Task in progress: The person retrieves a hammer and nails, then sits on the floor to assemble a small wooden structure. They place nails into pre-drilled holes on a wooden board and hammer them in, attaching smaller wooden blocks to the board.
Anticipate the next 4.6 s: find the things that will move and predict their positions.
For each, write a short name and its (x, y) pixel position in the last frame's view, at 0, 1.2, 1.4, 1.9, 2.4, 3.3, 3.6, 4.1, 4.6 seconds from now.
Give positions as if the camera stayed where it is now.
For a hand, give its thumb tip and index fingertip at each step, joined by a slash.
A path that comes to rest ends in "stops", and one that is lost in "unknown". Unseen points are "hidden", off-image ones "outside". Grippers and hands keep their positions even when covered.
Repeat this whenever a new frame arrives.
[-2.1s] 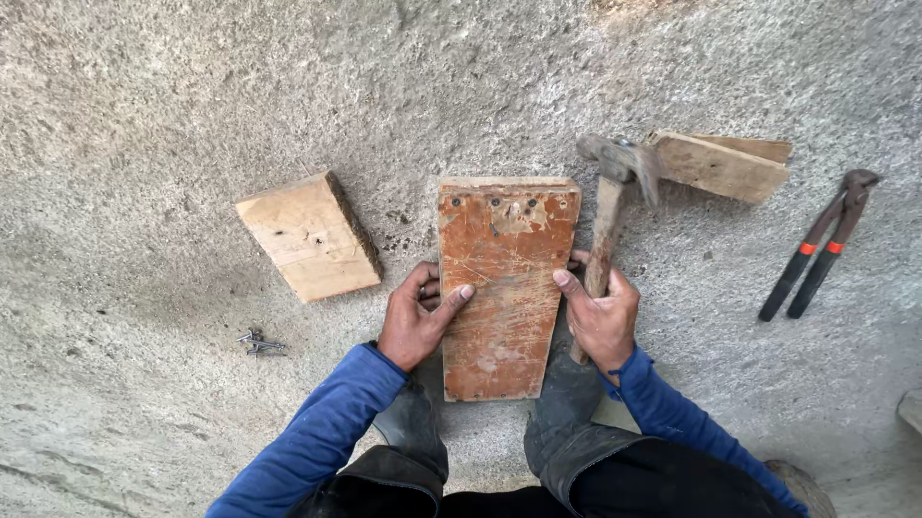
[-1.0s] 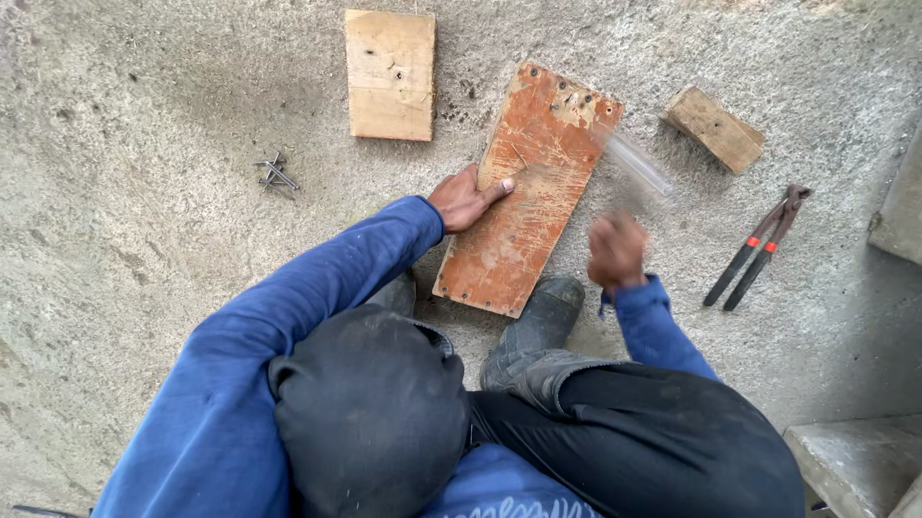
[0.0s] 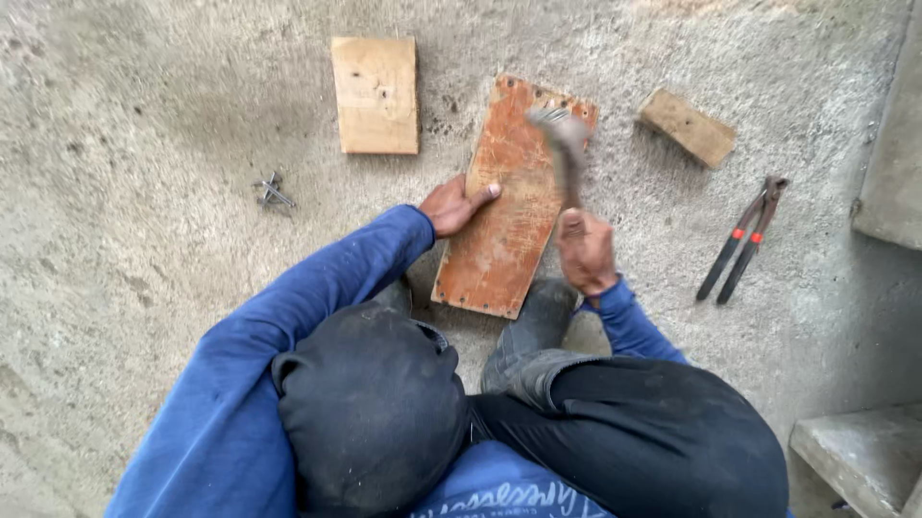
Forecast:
reddish-brown wooden board with attached block: (511, 199) (515, 196) (513, 200) (512, 198) (510, 208) (489, 266) (466, 252) (513, 216) (508, 241)
claw hammer with wooden handle: (568, 165) (644, 147) (565, 151) (638, 185) (625, 191) stops
left hand: (502, 187)/(478, 185) (501, 191)/(483, 190) (503, 186)/(483, 179) (505, 170)/(473, 154) (470, 206)/(466, 181) (462, 264)/(468, 166) (462, 243)/(454, 184) (492, 197)/(473, 145) (503, 219)/(483, 145)
right hand: (578, 217)/(569, 239) (606, 195)/(595, 213) (575, 192)/(578, 212) (614, 211)/(618, 231) (586, 229)/(597, 187) (528, 319)/(567, 259) (517, 320)/(556, 249) (567, 193)/(572, 136) (662, 175)/(552, 120)

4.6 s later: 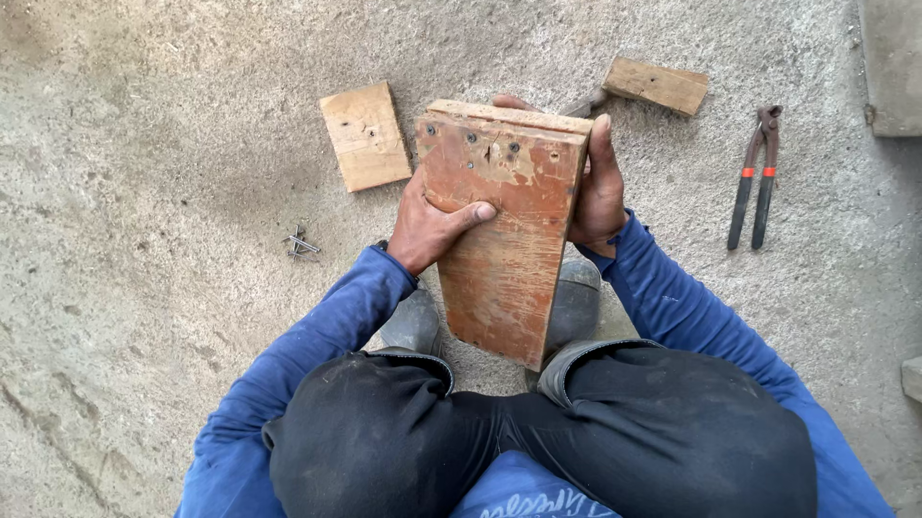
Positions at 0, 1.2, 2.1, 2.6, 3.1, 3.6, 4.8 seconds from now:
reddish-brown wooden board with attached block: (500, 227) (507, 254) (518, 195) (461, 204) (469, 224) (451, 273) (446, 294)
narrow wooden block: (655, 85) (655, 85) (655, 85) (655, 85) (650, 89) (540, 223) (504, 262)
left hand: (492, 209)/(462, 151) (457, 251)/(442, 217) (476, 230)/(452, 176) (458, 144)/(454, 120) (443, 240)/(429, 172) (434, 309)/(434, 229) (442, 323)/(438, 246)
right hand: (613, 119)/(506, 105) (640, 337)/(552, 236) (609, 157)/(604, 132) (545, 170)/(528, 145) (650, 108)/(659, 79) (566, 250)/(544, 226) (539, 301)/(514, 271)

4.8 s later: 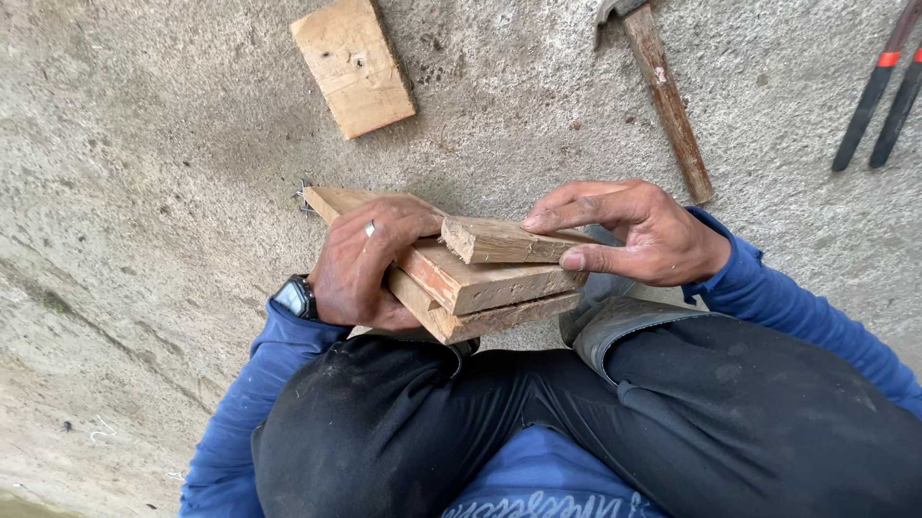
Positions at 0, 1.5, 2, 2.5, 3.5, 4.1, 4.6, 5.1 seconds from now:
reddish-brown wooden board with attached block: (454, 273) (431, 210) (427, 195) (439, 172) (453, 164) (457, 162) (456, 161) (449, 168)
narrow wooden block: (519, 242) (511, 138) (517, 130) (541, 111) (540, 106) (540, 113) (537, 113) (527, 123)
left hand: (454, 301)/(438, 220) (420, 205)/(423, 77) (477, 173)/(470, 72) (548, 150)/(538, 48) (483, 125)/(483, 81) (501, 116)/(495, 66) (507, 118)/(500, 63) (497, 125)/(495, 66)
right hand: (570, 268)/(539, 234) (531, 144)/(508, 119) (525, 176)/(513, 115) (531, 183)/(542, 112) (509, 187)/(527, 137) (512, 179)/(528, 135) (513, 182)/(531, 140) (524, 204)/(533, 174)

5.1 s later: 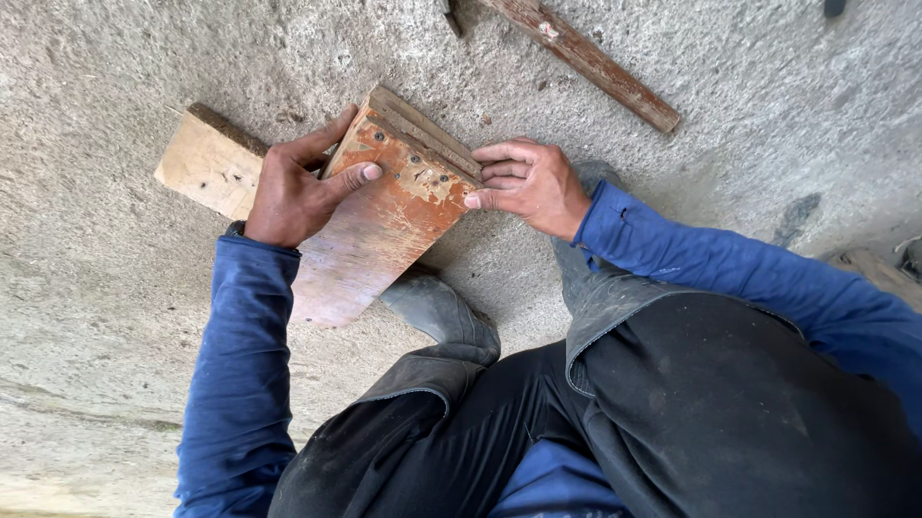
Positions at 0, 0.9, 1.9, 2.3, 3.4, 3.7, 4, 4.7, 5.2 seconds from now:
reddish-brown wooden board with attached block: (377, 216) (378, 218) (369, 212) (370, 195) (354, 198) (364, 185) (373, 184) (364, 198) (380, 195)
claw hammer with wooden handle: (569, 46) (569, 46) (569, 46) (569, 46) outside (484, 127) (483, 92) (505, 136) (621, 53)
left hand: (393, 165)/(363, 88) (404, 136)/(374, 70) (401, 123)/(363, 48) (375, 121)/(337, 97) (364, 119)/(331, 153) (371, 107)/(336, 137) (373, 99)/(341, 133) (369, 115)/(336, 139) (359, 146)/(317, 141)
right hand: (476, 204)/(475, 158) (482, 185)/(478, 146) (489, 156)/(487, 121) (489, 145)/(492, 113) (585, 10)/outside (584, 144)/(596, 124) (562, 110)/(579, 85) (576, 147)/(591, 120) (636, 96)/(656, 94)

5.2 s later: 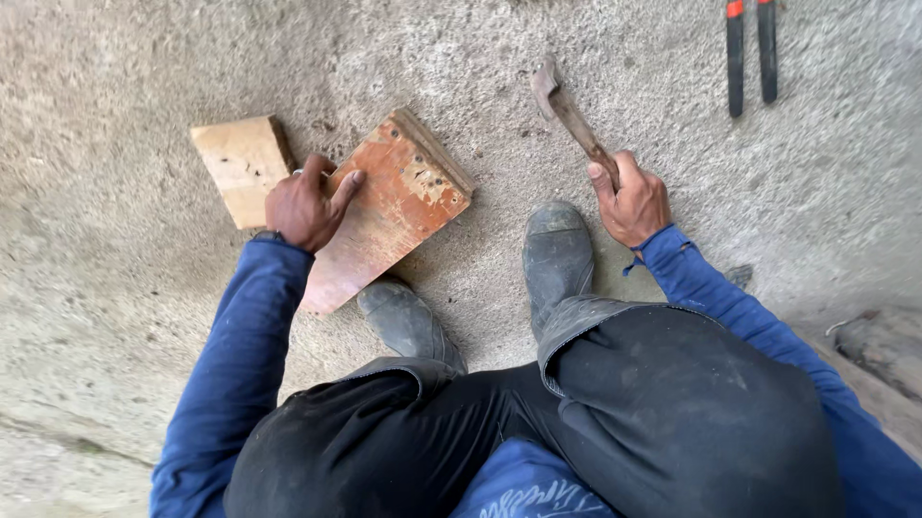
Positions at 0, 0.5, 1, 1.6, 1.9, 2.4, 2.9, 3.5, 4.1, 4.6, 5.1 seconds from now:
reddish-brown wooden board with attached block: (377, 213) (386, 215) (362, 264) (351, 286) (358, 283) (376, 291) (377, 293) (371, 294) (224, 181) (242, 140) (265, 58)
claw hammer with wooden handle: (579, 129) (556, 133) (515, 167) (515, 167) (515, 167) (515, 167) (515, 167) (515, 167) (515, 167) (522, 111) (524, 132)
narrow wooden block: (439, 145) (439, 145) (476, 187) (465, 237) (468, 246) (501, 250) (501, 244) (494, 223) (521, 180) (523, 169) (523, 169)
left hand: (369, 167)/(334, 163) (420, 191)/(372, 139) (451, 270)/(411, 212) (430, 301)/(404, 243) (449, 286)/(430, 237) (466, 285)/(468, 255) (461, 292)/(462, 265) (443, 292)/(448, 264) (308, 165)/(302, 150) (331, 132)/(335, 113) (374, 67)/(376, 56)
right hand: (592, 167)/(609, 171) (568, 169)/(581, 147) (499, 157)/(464, 178) (496, 221)/(468, 222) (501, 230)/(470, 225) (491, 207)/(496, 236) (486, 204)/(489, 234) (496, 181)/(496, 202) (535, 122)/(562, 90) (578, 74)/(598, 66) (589, 98)/(582, 87)

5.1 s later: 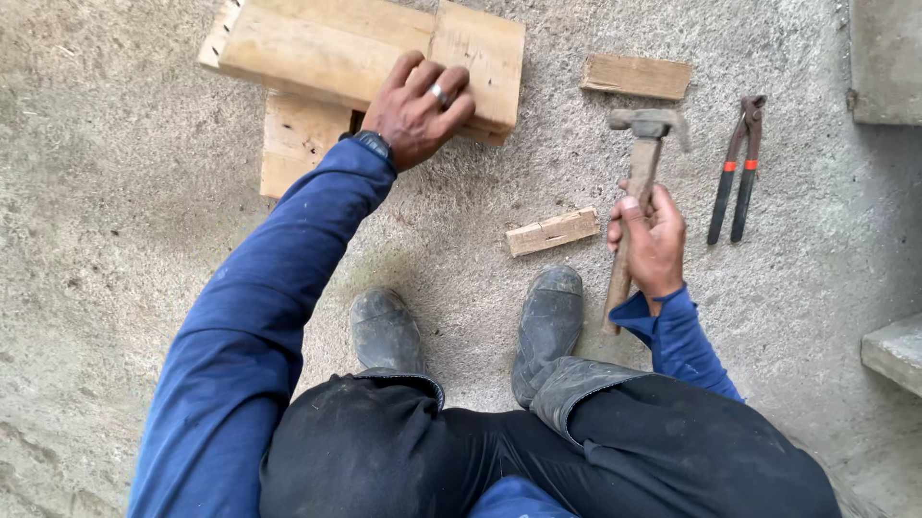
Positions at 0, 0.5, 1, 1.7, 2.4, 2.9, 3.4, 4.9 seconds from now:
reddish-brown wooden board with attached block: (367, 60) (376, 85) (381, 90) (382, 85) (397, 68) (397, 70) (404, 76) (402, 68)
claw hammer with wooden handle: (638, 194) (513, 158) (471, 142) (507, 125) (550, 81) (487, 109) (528, 97) (509, 97)
left hand: (455, 106)/(464, 98) (449, 101)/(465, 60) (453, 107)/(472, 64) (458, 106)/(477, 65) (467, 73)/(485, 28) stops
right hand: (628, 194)/(620, 184) (574, 172)/(565, 179) (559, 159)/(563, 167) (577, 161)/(580, 172) (586, 164)/(578, 174) (552, 168)/(565, 168) (569, 160)/(578, 151) (554, 165)/(563, 155)

